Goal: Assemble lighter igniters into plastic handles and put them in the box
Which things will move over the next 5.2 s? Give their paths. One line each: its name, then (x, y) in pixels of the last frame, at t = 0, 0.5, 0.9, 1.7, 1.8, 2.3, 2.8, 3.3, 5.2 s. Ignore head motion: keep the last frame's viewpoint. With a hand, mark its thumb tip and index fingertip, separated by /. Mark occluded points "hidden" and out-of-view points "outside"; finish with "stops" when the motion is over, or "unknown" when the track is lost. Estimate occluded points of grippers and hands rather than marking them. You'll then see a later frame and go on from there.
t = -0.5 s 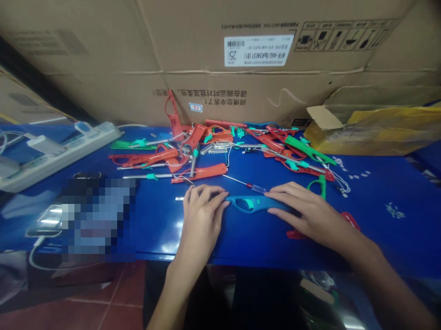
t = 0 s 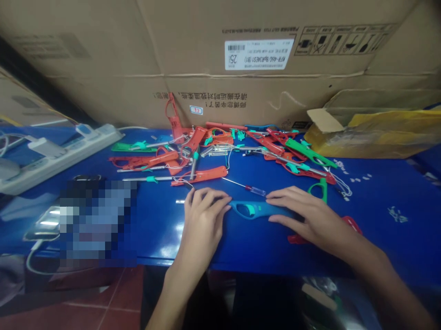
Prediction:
blue long-nozzle lighter: (239, 208) (242, 209) (239, 213) (201, 230) (197, 229) (203, 215) (212, 216) (279, 243) (223, 97)
left hand: (226, 203)/(235, 199) (226, 206)/(234, 203) (226, 210)/(232, 207) (234, 263)/(232, 232) (225, 257)/(227, 237) (210, 213)/(220, 212) (216, 207)/(235, 215) (286, 251)/(288, 256) (214, 102)/(241, 132)
right hand: (272, 218)/(265, 206) (271, 215)/(264, 206) (270, 216)/(265, 205) (239, 270)/(234, 255) (236, 270)/(231, 256) (231, 267)/(224, 250) unknown

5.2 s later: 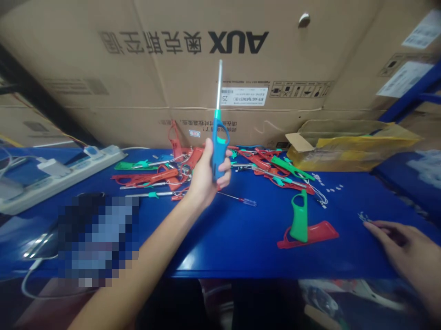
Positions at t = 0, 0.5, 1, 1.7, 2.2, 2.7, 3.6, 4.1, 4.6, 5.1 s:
blue long-nozzle lighter: (218, 131) (222, 144) (224, 131) (215, 156) (211, 182) (214, 183) (213, 175) (212, 172) (211, 166) (205, 160)
tiny silver screw: hidden hidden (317, 176) (250, 183) (254, 176) (256, 175) (256, 175) hidden hidden hidden
left hand: (212, 134)/(233, 155) (220, 146)/(236, 163) (227, 145)/(242, 154) (238, 168)/(244, 170) (246, 174)/(246, 169) (247, 176)/(247, 167) (248, 170)/(251, 166) (255, 172)/(252, 168) (247, 166)/(252, 167) (240, 162)/(244, 163)

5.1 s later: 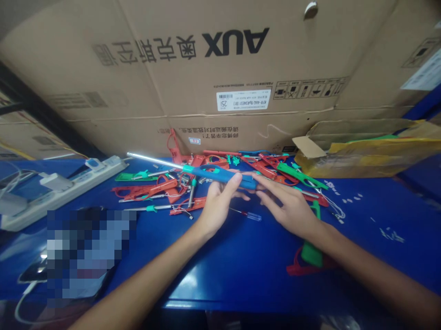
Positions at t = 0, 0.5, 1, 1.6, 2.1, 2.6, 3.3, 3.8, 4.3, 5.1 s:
blue long-nozzle lighter: (203, 173) (200, 165) (205, 169) (211, 170) (211, 169) (212, 168) (215, 162) (211, 154) (213, 158) (219, 157)
small screwdriver with clear red handle: (245, 214) (245, 214) (311, 168) (295, 186) (294, 184) (297, 183) (285, 187) (271, 194) (271, 197) (274, 198)
tiny silver screw: hidden hidden hidden (257, 195) (256, 195) (258, 195) (245, 199) hidden hidden hidden
left hand: (241, 175)/(247, 175) (227, 168)/(237, 171) (230, 172)/(238, 179) (235, 175)/(241, 182) (236, 175)/(242, 184) (236, 175)/(242, 184) (230, 175)/(240, 187) (219, 171)/(230, 188) (217, 172)/(230, 186) (224, 176)/(235, 190)
right hand: (261, 196)/(250, 176) (251, 225)/(245, 211) (319, 154)/(316, 161) (294, 181)/(294, 179) (293, 182)/(294, 179) (297, 178)/(299, 176) (287, 186)/(286, 184) (280, 198)/(276, 195) (272, 203)/(274, 200) (273, 202)/(275, 200)

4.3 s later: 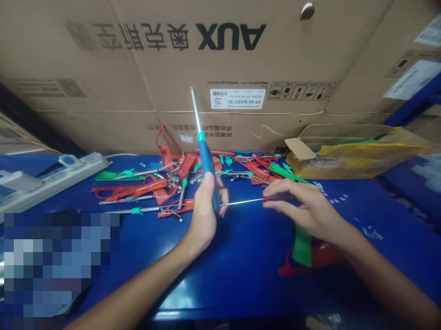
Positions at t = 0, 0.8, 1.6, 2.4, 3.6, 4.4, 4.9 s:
blue long-nozzle lighter: (206, 158) (212, 156) (209, 154) (212, 153) (209, 151) (218, 151) (218, 152)
small screwdriver with clear red handle: (265, 199) (269, 200) (266, 204) (267, 206) (259, 215) (266, 213) (268, 213)
left hand: (210, 172)/(224, 187) (218, 177)/(228, 191) (214, 175)/(226, 189) (217, 176)/(228, 190) (216, 171)/(225, 188) (225, 178)/(230, 194) (225, 178)/(233, 191)
right hand: (266, 205)/(268, 202) (267, 204)/(269, 201) (267, 208)/(267, 203) (265, 216)/(261, 203) (261, 223)/(258, 221) (267, 217)/(269, 216) (263, 218)/(264, 209)

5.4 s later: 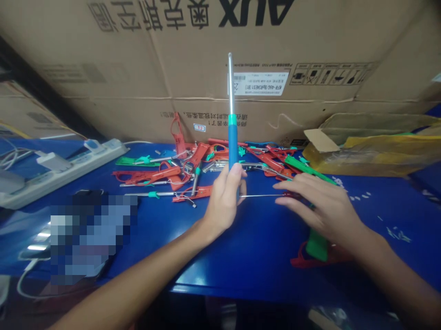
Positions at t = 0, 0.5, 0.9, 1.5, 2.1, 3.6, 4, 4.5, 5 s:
blue long-nozzle lighter: (233, 139) (235, 141) (230, 141) (230, 141) (227, 138) (229, 136) (225, 133) (225, 136) (227, 136)
small screwdriver with clear red handle: (283, 194) (284, 192) (281, 192) (280, 190) (279, 195) (281, 192) (273, 195) (271, 198) (274, 188)
left hand: (239, 162)/(246, 177) (241, 164)/(245, 178) (235, 162)/(242, 176) (236, 162)/(244, 176) (232, 160)/(241, 174) (232, 165)/(242, 175) (228, 162)/(238, 174) (230, 160)/(236, 175) (232, 163)/(241, 177)
right hand: (278, 201)/(277, 192) (286, 194)/(278, 191) (285, 199)/(279, 197) (282, 195)/(282, 194) (280, 201)/(279, 196) (280, 199)/(281, 193) (269, 208)/(273, 193) (265, 207)/(270, 201) (273, 189)/(271, 188)

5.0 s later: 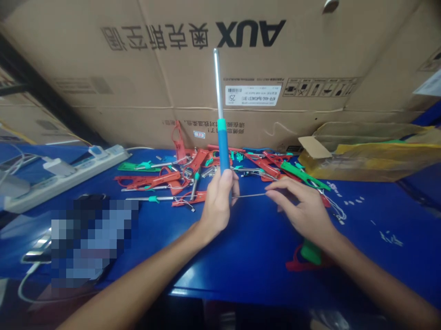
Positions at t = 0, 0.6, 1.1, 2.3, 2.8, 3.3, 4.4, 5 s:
blue long-nozzle lighter: (224, 145) (222, 147) (221, 147) (230, 148) (234, 146) (234, 147) (243, 148) (239, 150)
small screwdriver with clear red handle: (269, 193) (267, 197) (266, 200) (271, 206) (269, 207) (265, 207) (266, 210) (266, 212)
left hand: (229, 170)/(237, 183) (226, 170)/(235, 182) (228, 171)/(236, 182) (235, 173)/(241, 185) (236, 176)/(241, 193) (237, 176)/(240, 191) (243, 181)/(245, 192) (240, 182)/(243, 195)
right hand: (267, 194)/(266, 193) (264, 199)/(266, 195) (262, 200)/(267, 203) (261, 212)/(263, 204) (260, 207)/(258, 220) (263, 210)/(255, 211) (263, 213)/(257, 212) (262, 213)/(258, 215)

